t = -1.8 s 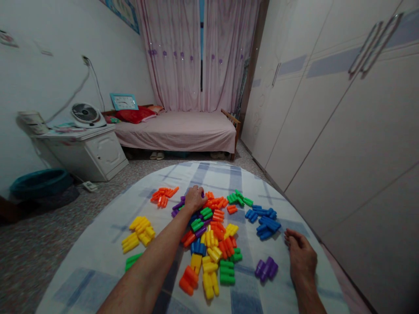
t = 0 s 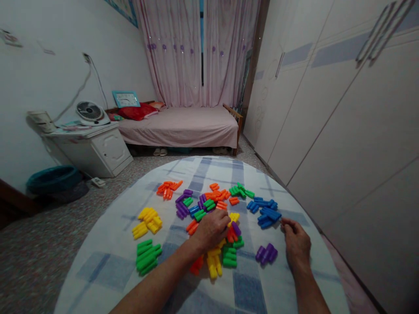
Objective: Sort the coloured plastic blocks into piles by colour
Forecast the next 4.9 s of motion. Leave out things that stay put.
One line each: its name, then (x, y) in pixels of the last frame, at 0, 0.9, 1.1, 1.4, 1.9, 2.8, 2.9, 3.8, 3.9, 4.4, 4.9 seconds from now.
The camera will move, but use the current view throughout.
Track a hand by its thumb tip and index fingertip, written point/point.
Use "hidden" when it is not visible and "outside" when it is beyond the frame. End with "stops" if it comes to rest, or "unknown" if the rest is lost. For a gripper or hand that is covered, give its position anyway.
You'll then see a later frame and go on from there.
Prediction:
purple plastic block: (235, 229) (238, 230) (248, 228) (276, 234) (269, 240) (272, 242) stops
purple plastic block: hidden (215, 227) (215, 227) (215, 227) (215, 227) (215, 227) (215, 231) (267, 229) (273, 230) (273, 235) (275, 234)
left hand: (227, 227)/(230, 226) (188, 209)/(189, 204) (188, 208)/(189, 205) (188, 208)/(190, 206) (184, 207)/(188, 206) (179, 206)/(182, 202) (180, 208)/(181, 202) (187, 203)/(192, 189) (187, 202)/(192, 190) (187, 197)/(188, 192) (189, 199)/(189, 193)
right hand: (286, 225)/(282, 220) (241, 235)/(234, 225) (248, 231)/(245, 224) (274, 234)/(273, 231) (271, 233)/(270, 234) (220, 240)/(220, 222) (218, 239)/(218, 221) (267, 229)/(264, 225) (276, 228)/(273, 225) (280, 230)/(277, 230) (283, 227)/(278, 229)

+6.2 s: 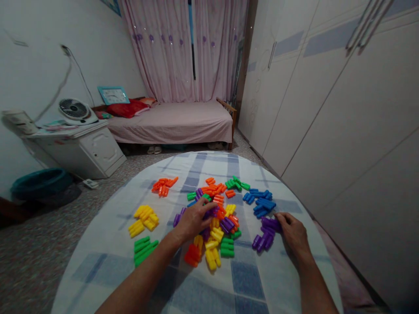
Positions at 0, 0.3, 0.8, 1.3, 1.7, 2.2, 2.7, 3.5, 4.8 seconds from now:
orange plastic block: (210, 181) (210, 181) (212, 180) (170, 180) (168, 184) (166, 189) (166, 189) (166, 189) hidden
orange plastic block: hidden hidden hidden (215, 188) (215, 188) (220, 185) (218, 177) (173, 195) (169, 194)
left hand: (212, 218)/(219, 206) (211, 193)/(213, 187) (213, 182)/(211, 180) (173, 183)/(174, 177) (175, 185)/(176, 181) (223, 189)/(219, 185) (217, 182)/(213, 176) (187, 200)/(187, 194) (201, 184)/(206, 181)

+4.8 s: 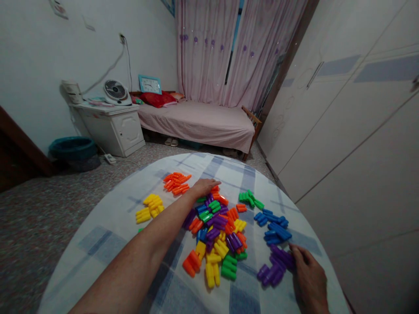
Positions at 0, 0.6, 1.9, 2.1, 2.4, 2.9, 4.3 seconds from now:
orange plastic block: (215, 188) (192, 180) (185, 180) stops
purple plastic block: (234, 242) (234, 242) (234, 242) (234, 242) (234, 242) (233, 241) (272, 245)
left hand: (212, 188)/(218, 187) (193, 183)/(191, 178) (193, 209)/(199, 210) stops
right hand: (294, 247)/(289, 247) (291, 247)/(288, 246) (280, 236)/(276, 231) (254, 218)/(251, 212) (236, 209)/(235, 204) (239, 239)/(240, 228) (272, 238)/(285, 233)

